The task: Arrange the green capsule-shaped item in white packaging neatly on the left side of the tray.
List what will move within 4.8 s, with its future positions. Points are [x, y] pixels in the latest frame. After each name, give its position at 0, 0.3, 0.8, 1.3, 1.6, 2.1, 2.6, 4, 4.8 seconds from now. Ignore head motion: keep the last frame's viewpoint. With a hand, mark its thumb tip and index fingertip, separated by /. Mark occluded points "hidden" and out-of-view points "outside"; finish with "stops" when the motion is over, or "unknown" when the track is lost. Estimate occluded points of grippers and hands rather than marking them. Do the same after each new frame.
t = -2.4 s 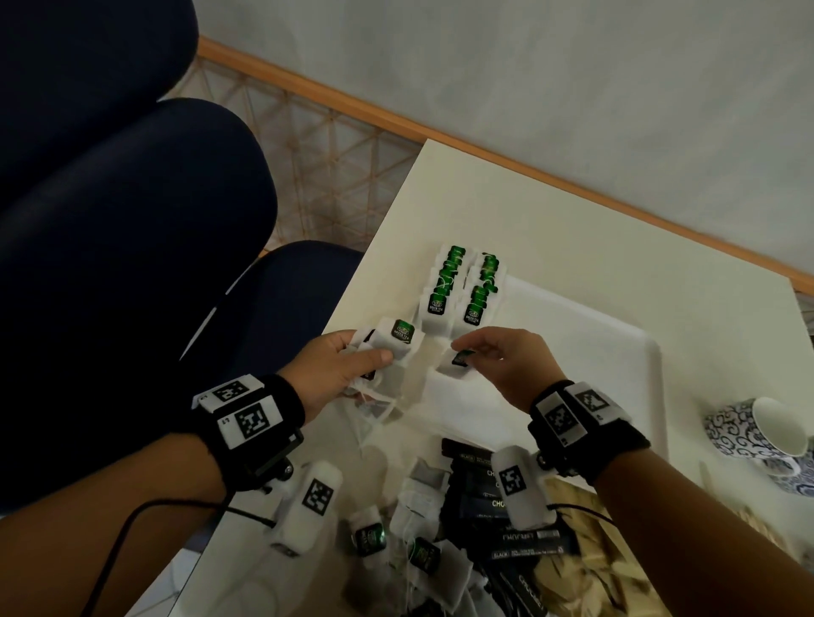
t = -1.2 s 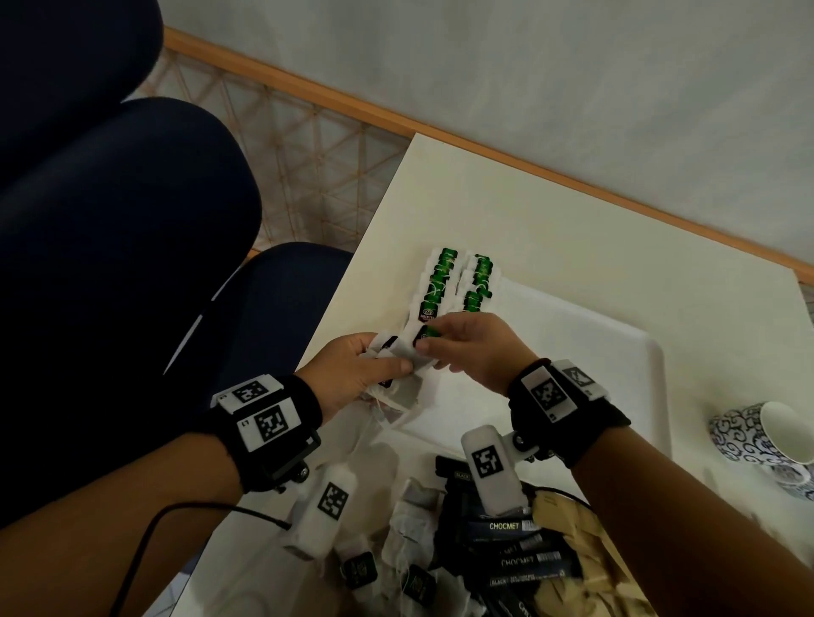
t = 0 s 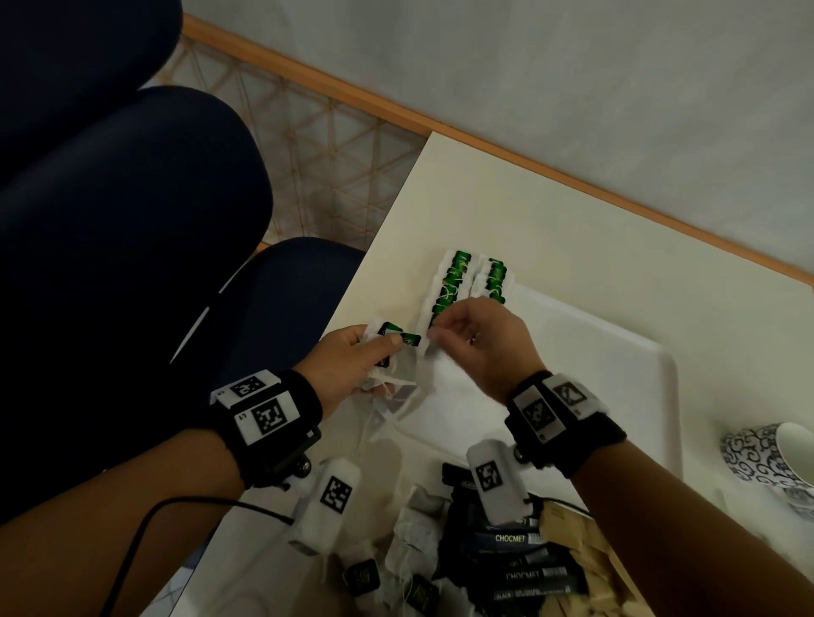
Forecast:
bunch of white tea bags with green tags: [388, 363] [399, 382] [408, 386] [422, 400] [421, 390] [404, 373] [405, 361] [389, 351] [419, 398]
white tea bag with green tag: hidden [407, 370] [440, 370] [475, 374] [479, 366] [469, 380] [475, 352] hidden hidden
white tea bag with green tag: hidden hidden hidden hidden hidden [420, 361] [428, 348] [433, 339] [437, 339]
left hand: [400, 336]/[402, 345] [406, 327]/[427, 348] [422, 341]/[432, 360] [451, 359]/[458, 375] [444, 377]/[447, 372] [409, 351]/[411, 352] [415, 336]/[418, 339] [389, 321]/[402, 323] [437, 363]/[443, 379]
right hand: [430, 330]/[436, 326] [402, 395]/[410, 347] [451, 366]/[435, 365] [478, 372]/[470, 385] [476, 345]/[454, 327] [477, 374]/[458, 368] [488, 338]/[462, 322] [443, 323]/[438, 314] [440, 364]/[442, 359]

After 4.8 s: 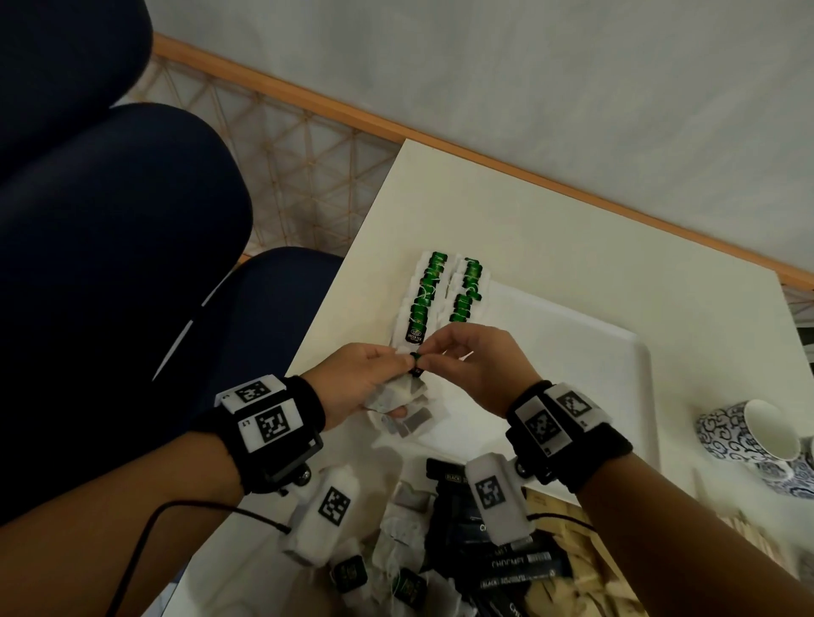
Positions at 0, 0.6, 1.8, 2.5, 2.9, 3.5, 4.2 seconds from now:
bunch of white tea bags with green tags: [399, 394] [403, 398] [404, 371] [400, 374] [404, 371] [392, 388] [343, 347]
white tea bag with green tag: hidden hidden hidden [428, 367] [431, 379] [419, 381] [416, 377]
left hand: [415, 359]/[422, 374] [416, 377]/[432, 366] [405, 343]/[414, 329] [390, 358]/[406, 347] [414, 371]/[422, 339] [412, 362]/[416, 358] [352, 315]/[356, 304]
right hand: [417, 360]/[419, 354] [418, 360]/[424, 357] [402, 402]/[409, 339] [423, 373]/[424, 335] [432, 349]/[428, 341] [425, 347]/[429, 350] [422, 363]/[404, 357]

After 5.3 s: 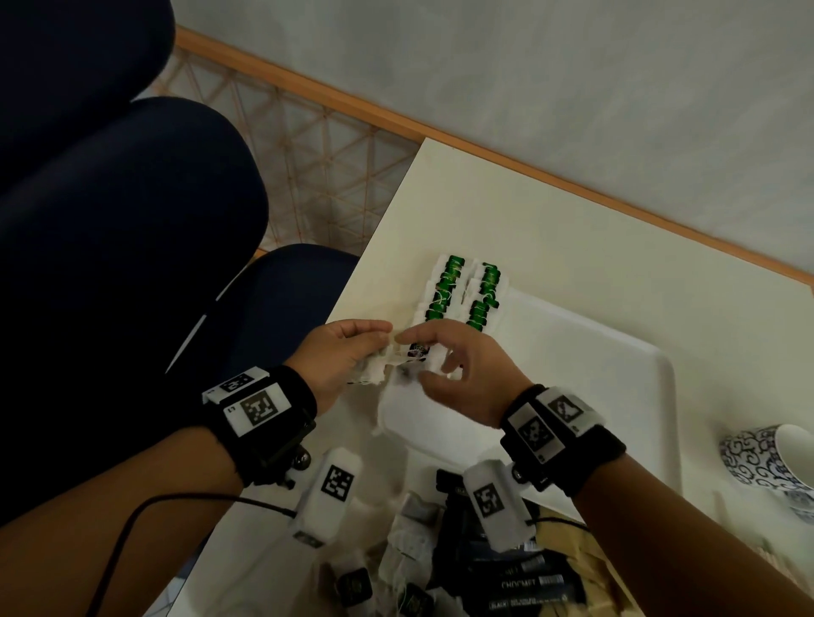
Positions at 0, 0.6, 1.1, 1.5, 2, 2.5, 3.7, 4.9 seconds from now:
bunch of white tea bags with green tags: [374, 365] [384, 378] [399, 383] [414, 367] [423, 366] hidden hidden hidden
white tea bag with green tag: hidden [454, 389] [462, 376] hidden hidden hidden hidden hidden
white tea bag with green tag: hidden hidden hidden hidden [442, 370] [464, 380] [469, 376] [461, 373]
left hand: [388, 336]/[393, 328] [387, 359]/[402, 344] [396, 361]/[414, 352] [416, 371]/[427, 358] [418, 367]/[418, 372] [424, 374]/[420, 369] [424, 381]/[403, 316] [403, 591]/[417, 498]
right hand: [417, 368]/[397, 340] [465, 379]/[443, 372] [445, 372]/[439, 338] [435, 357]/[427, 354] [452, 366]/[440, 341] [473, 371]/[463, 354] [450, 395]/[489, 339] [485, 607]/[467, 537]

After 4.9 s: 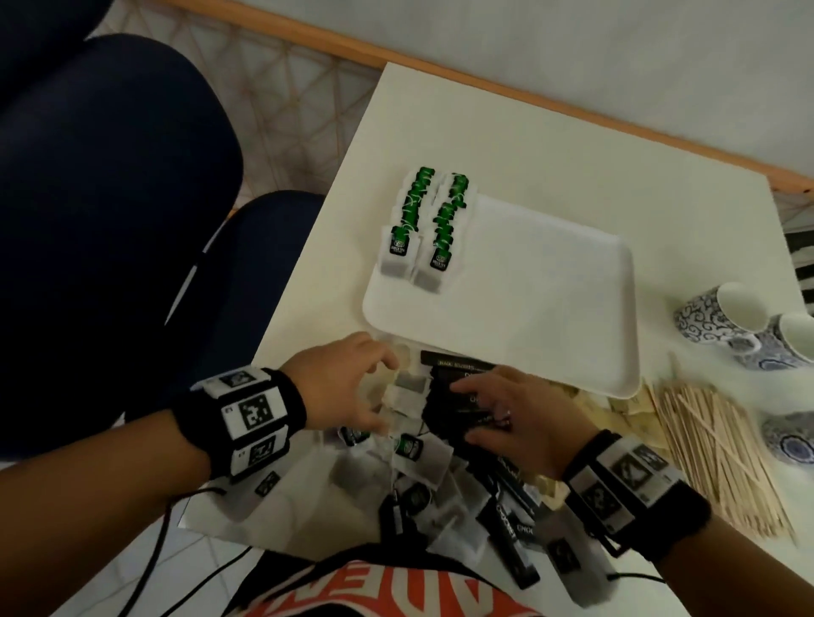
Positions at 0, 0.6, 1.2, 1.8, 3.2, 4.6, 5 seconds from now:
handful of white tea bags: [404, 445] [391, 433] [398, 399] [401, 380] [392, 336] [386, 295] [384, 310]
white tea bag with green tag: hidden hidden hidden hidden [415, 318] [432, 252] hidden
left hand: [395, 430]/[402, 366] [375, 469]/[387, 400] [354, 381]/[373, 358] [403, 395]/[412, 361] [405, 312]/[392, 319] [380, 261]/[395, 267] [381, 270]/[400, 271]
right hand: [463, 433]/[446, 386] [436, 511]/[406, 465] [420, 398]/[407, 381] [412, 363]/[415, 367] [437, 307]/[407, 294] [441, 250]/[420, 215] [434, 258]/[393, 253]

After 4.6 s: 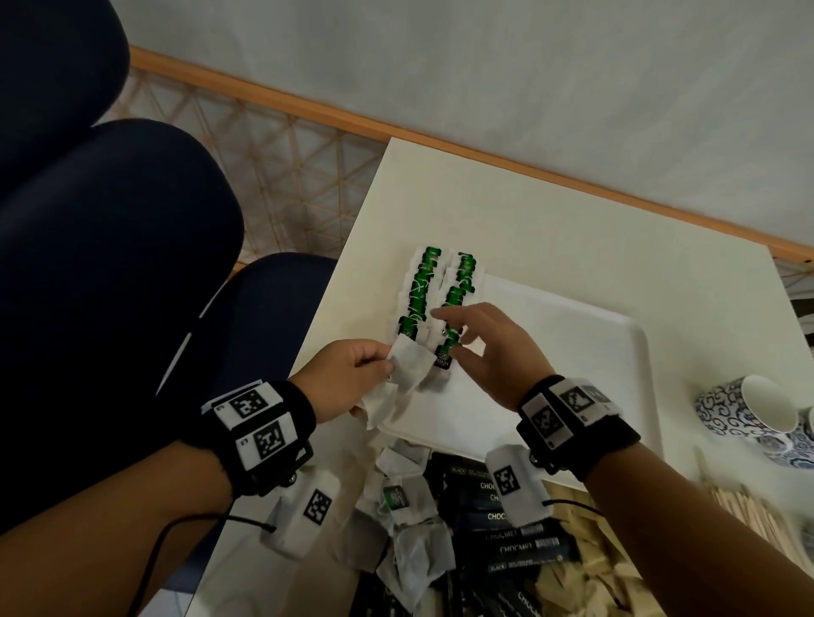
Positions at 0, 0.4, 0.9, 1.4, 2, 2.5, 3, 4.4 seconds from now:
handful of white tea bags: [392, 382] [389, 401] [370, 396] [324, 346] [378, 376] [384, 389] [347, 386] [392, 379]
left hand: [389, 362]/[404, 369] [390, 373]/[410, 375] [371, 365]/[382, 360] [324, 324]/[332, 316] [382, 350]/[401, 340] [385, 381]/[410, 356] [351, 378]/[367, 356] [405, 361]/[401, 349]
right hand: [454, 350]/[431, 315] [447, 362]/[404, 360] [425, 353]/[410, 353] [413, 337]/[400, 334] [409, 374]/[387, 345] [411, 392]/[393, 360] [424, 393]/[391, 388] [398, 376]/[402, 338]

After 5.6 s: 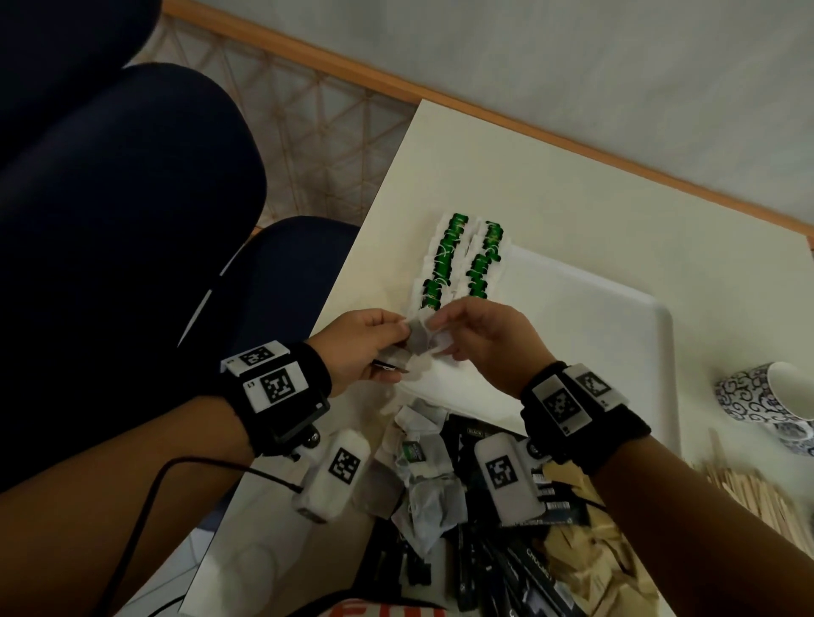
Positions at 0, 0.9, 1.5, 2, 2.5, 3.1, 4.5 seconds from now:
handful of white tea bags: [404, 349] [368, 306] [401, 323] [402, 331] [403, 334] [405, 334] [421, 345]
left hand: [409, 325]/[414, 330] [370, 307]/[383, 295] [397, 301]/[408, 315] [403, 306]/[418, 324] [404, 309]/[421, 328] [404, 308]/[425, 326] [425, 354]/[428, 341]
right hand: [461, 332]/[433, 326] [428, 322]/[408, 308] [412, 332]/[406, 310] [411, 337]/[409, 315] [405, 352]/[408, 322] [403, 355]/[406, 321] [433, 349]/[427, 316]

